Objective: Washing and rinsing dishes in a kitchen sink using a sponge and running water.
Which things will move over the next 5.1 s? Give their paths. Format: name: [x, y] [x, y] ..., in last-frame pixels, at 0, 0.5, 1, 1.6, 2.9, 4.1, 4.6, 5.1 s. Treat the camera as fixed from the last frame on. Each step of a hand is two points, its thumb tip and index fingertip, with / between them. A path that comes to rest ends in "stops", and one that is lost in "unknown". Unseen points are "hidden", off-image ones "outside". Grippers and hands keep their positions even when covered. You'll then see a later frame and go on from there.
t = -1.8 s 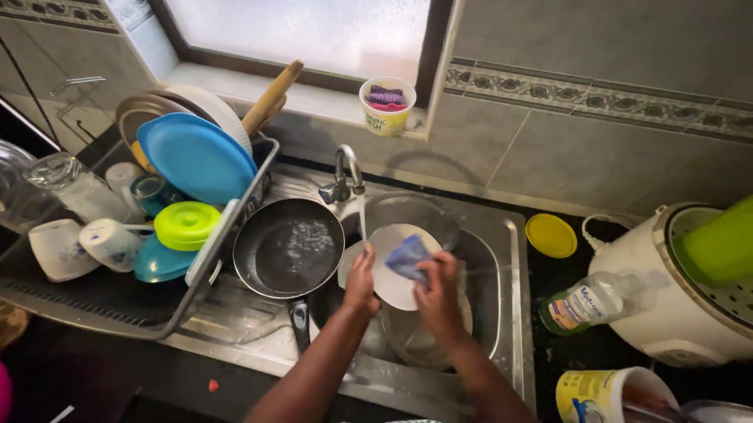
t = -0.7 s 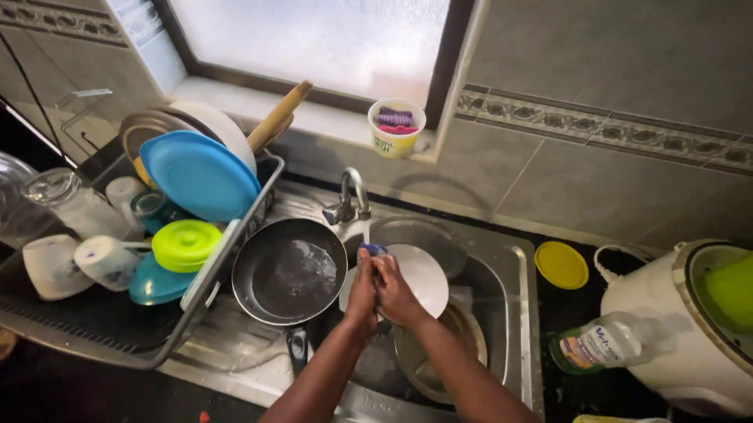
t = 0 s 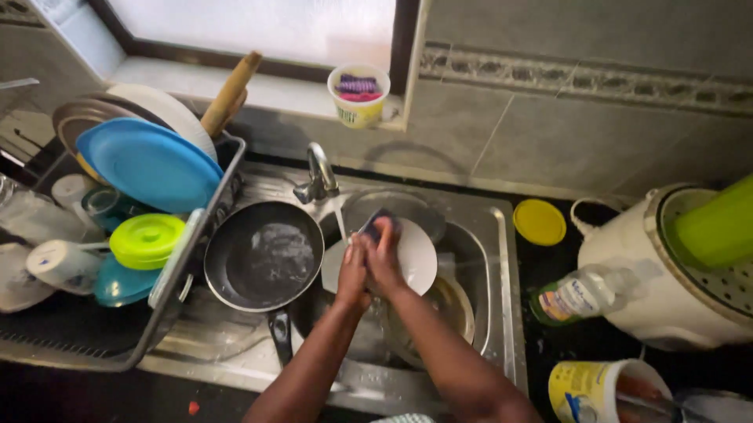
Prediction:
white bowl: [404, 257] [389, 274] [390, 274] [386, 269] [416, 281] [399, 298] [393, 278] [409, 285]
blue sponge cloth: [378, 226] [397, 253] [402, 254] [400, 261] [468, 245] [403, 257] [420, 247] [441, 293]
left hand: [348, 237]/[356, 235] [359, 249]/[356, 247] [357, 260]/[359, 248] [349, 250]/[347, 244] [373, 254]/[393, 271] [384, 288]/[387, 264] [368, 273]/[373, 254] [377, 247]/[389, 251]
right hand: [365, 240]/[376, 225] [400, 283]/[391, 265] [381, 295]/[397, 260] [386, 292]/[392, 262] [451, 237]/[457, 241] [406, 242]/[397, 232] [424, 250]/[421, 232] [411, 300]/[417, 281]

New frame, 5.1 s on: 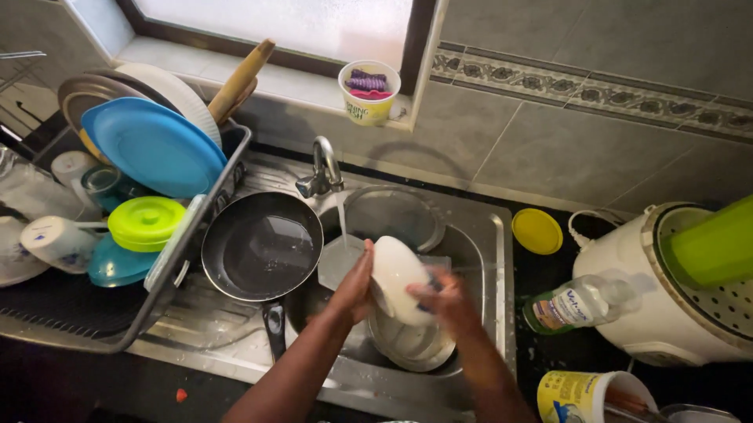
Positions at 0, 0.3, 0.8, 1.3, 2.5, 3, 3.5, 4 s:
white bowl: [400, 281] [395, 277] [386, 252] [346, 226] [369, 237] [379, 240] [372, 249] [384, 246]
blue sponge cloth: [431, 289] [362, 294] [378, 290] [515, 342] [512, 350] stops
left hand: [370, 241]/[382, 247] [362, 256]/[366, 257] [351, 241]/[350, 235] [312, 226]/[317, 220] [323, 231]/[336, 233] [339, 233]/[346, 237] [340, 255]/[343, 259] [349, 248]/[350, 237]
right hand: [401, 295]/[408, 277] [364, 322]/[362, 288] [399, 295]/[390, 286] [503, 341]/[499, 330] [393, 248]/[402, 230] [402, 248]/[408, 238] [397, 251]/[403, 223] [397, 290]/[402, 266]

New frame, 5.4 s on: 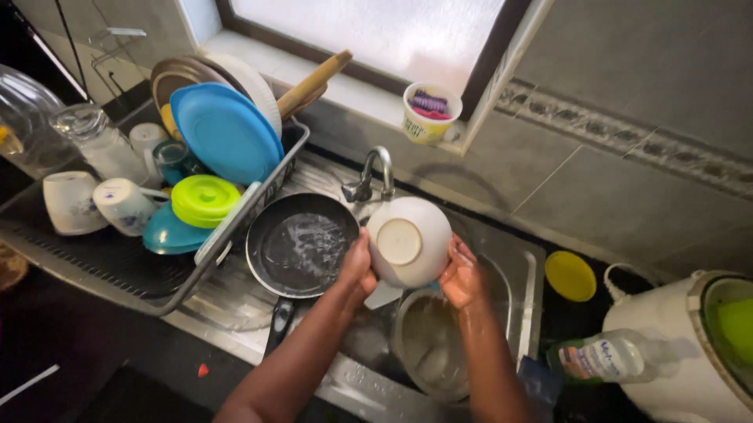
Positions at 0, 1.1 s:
left hand: [363, 229]/[370, 233] [382, 242]/[371, 226]
right hand: [452, 242]/[448, 233] [440, 277]/[438, 267]

